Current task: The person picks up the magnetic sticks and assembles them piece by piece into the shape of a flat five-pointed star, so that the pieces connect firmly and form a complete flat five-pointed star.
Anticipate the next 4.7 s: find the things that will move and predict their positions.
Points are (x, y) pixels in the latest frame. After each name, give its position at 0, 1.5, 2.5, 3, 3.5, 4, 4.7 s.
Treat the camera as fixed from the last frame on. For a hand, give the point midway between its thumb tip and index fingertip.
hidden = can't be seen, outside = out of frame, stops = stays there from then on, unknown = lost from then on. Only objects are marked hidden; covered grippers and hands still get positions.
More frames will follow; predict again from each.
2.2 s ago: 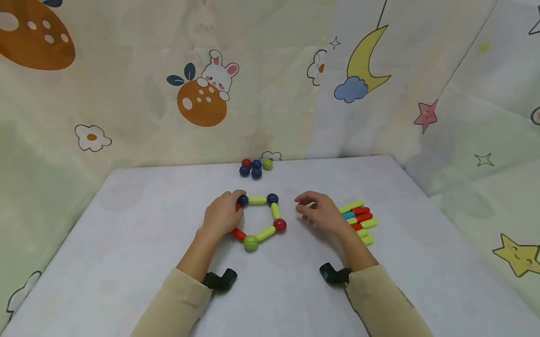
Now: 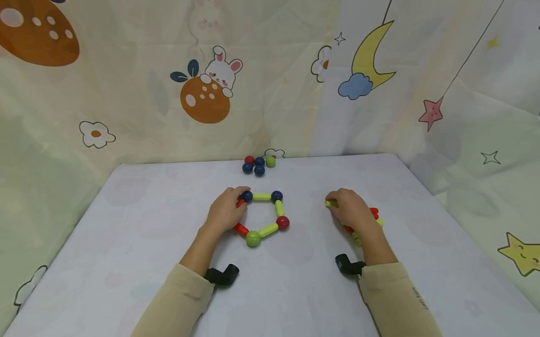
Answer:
lime green magnetic stick: (333, 203) (287, 196) (296, 199) (294, 200) stops
right hand: (331, 206) (283, 197) (293, 199) (291, 201) stops

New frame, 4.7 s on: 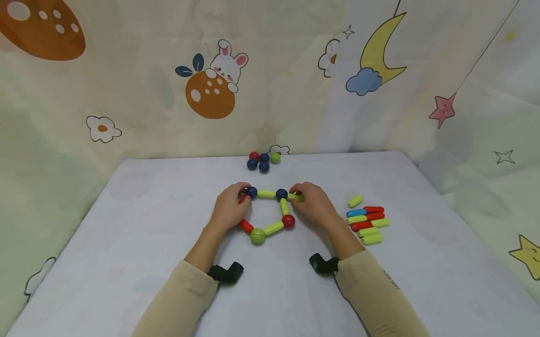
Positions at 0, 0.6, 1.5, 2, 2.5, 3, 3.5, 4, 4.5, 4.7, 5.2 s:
lime green magnetic stick: (355, 201) (355, 201) (355, 201) (351, 198) (345, 194) (336, 196) (327, 199) (320, 204) (309, 211) (304, 213) (299, 214)
right hand: (293, 198) (289, 197) (352, 196) (351, 201) (344, 196) (335, 199) (326, 203) (319, 207) (308, 214) (303, 215) (297, 218)

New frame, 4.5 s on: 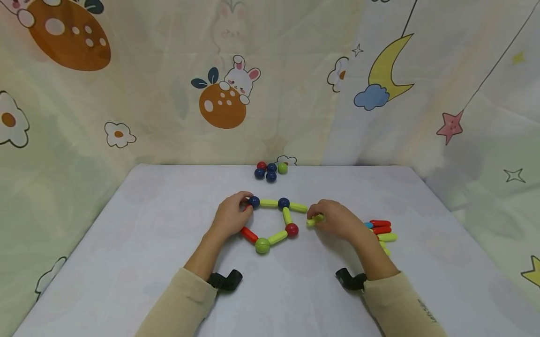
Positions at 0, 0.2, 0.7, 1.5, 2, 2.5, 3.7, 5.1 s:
right hand: (314, 224) (309, 225) (303, 227) (304, 219) (290, 193) (277, 177) (272, 181) (275, 181)

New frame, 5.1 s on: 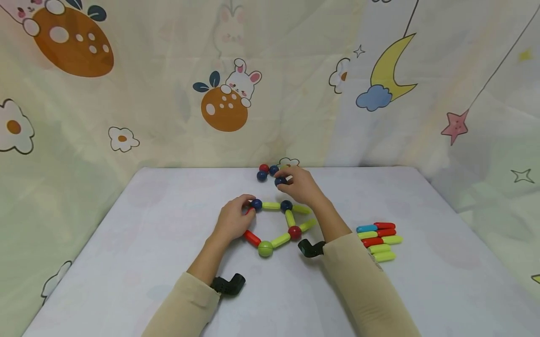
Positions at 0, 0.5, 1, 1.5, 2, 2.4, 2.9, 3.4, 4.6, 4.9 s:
dark blue magnetic ball: (281, 182) (286, 187) (295, 195) (309, 198) (318, 206) (317, 211) (316, 213) (317, 215) (315, 209) (314, 203)
right hand: (277, 183) (282, 188) (294, 195) (308, 198) (316, 205) (316, 210) (316, 213) (316, 218) (316, 209) (316, 204)

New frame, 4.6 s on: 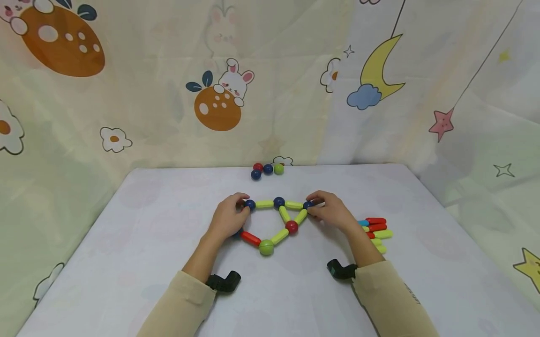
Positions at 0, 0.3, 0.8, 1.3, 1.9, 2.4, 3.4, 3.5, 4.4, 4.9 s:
lime green magnetic stick: (294, 205) (293, 203) (285, 201) (276, 196) stops
lime green magnetic stick: (300, 216) (303, 213) (297, 208) (289, 201) stops
dark blue magnetic ball: (308, 206) (307, 201) (298, 197) (287, 189) stops
red magnetic stick: (375, 220) (375, 220) (375, 220) (375, 220) (375, 220) (375, 220) (373, 220) (374, 219) (368, 208) (348, 203)
left hand: (250, 204) (254, 209) (257, 216) stops
right hand: (309, 206) (310, 201) (301, 196) (286, 191) (295, 199) (319, 203) (376, 220) (376, 220) (368, 212) (350, 205)

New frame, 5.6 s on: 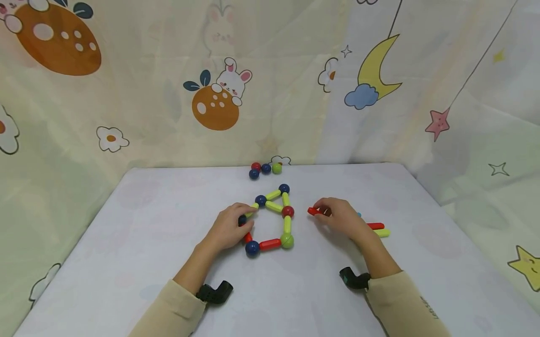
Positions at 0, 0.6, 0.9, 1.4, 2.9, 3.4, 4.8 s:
red magnetic stick: (317, 212) (302, 216) stops
light blue magnetic stick: (358, 214) (358, 214) (358, 214) (358, 214) (351, 219) (346, 212) (308, 230)
right hand: (316, 214) (303, 220) (303, 220) (301, 221) (355, 218) (349, 215) (311, 232)

